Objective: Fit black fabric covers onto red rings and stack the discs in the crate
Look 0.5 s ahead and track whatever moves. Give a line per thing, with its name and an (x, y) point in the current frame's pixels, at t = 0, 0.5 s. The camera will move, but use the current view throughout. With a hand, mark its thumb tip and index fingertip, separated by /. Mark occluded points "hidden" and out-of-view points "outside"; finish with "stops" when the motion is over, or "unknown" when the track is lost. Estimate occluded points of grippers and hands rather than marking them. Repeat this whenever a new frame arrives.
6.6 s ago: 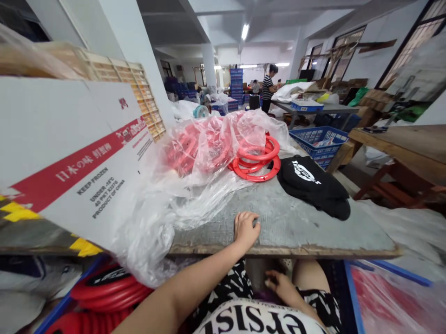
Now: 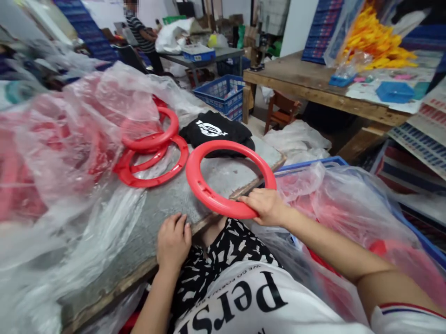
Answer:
red plastic ring: (231, 178) (148, 192)
right hand: (248, 208)/(239, 199) (166, 206)/(161, 207)

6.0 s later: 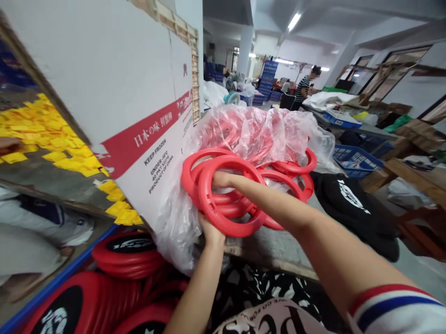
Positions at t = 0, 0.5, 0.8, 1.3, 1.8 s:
red plastic ring: (280, 199) (280, 199) (280, 199) (278, 198) (269, 189)
stack of red plastic rings: (209, 182) (213, 182) (217, 182) (224, 183) (224, 183)
red plastic ring: hidden (235, 196) (283, 185) outside hidden

